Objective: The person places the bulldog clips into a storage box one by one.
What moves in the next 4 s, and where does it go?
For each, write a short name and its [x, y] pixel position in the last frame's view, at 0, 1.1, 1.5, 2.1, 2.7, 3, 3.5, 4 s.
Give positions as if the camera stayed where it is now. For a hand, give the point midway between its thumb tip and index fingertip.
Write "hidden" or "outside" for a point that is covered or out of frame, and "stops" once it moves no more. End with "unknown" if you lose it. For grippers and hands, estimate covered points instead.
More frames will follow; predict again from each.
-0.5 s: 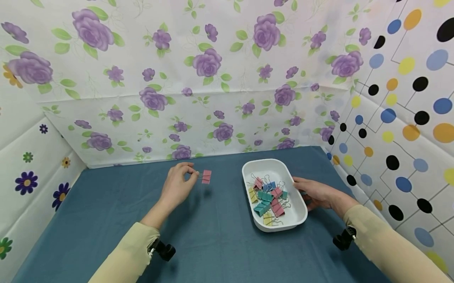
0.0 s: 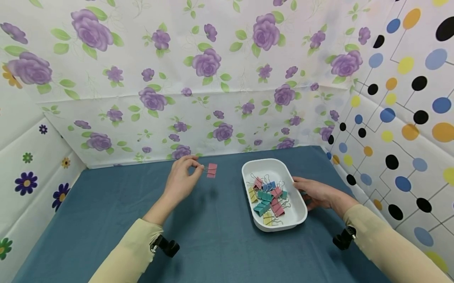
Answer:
pink bulldog clip: [211, 171] [233, 167] [241, 169] [255, 172] [269, 178] [273, 182] [277, 187] hidden
left hand: [201, 168] [221, 164] [229, 166] [242, 169] [256, 174] [260, 177] [265, 181] unknown

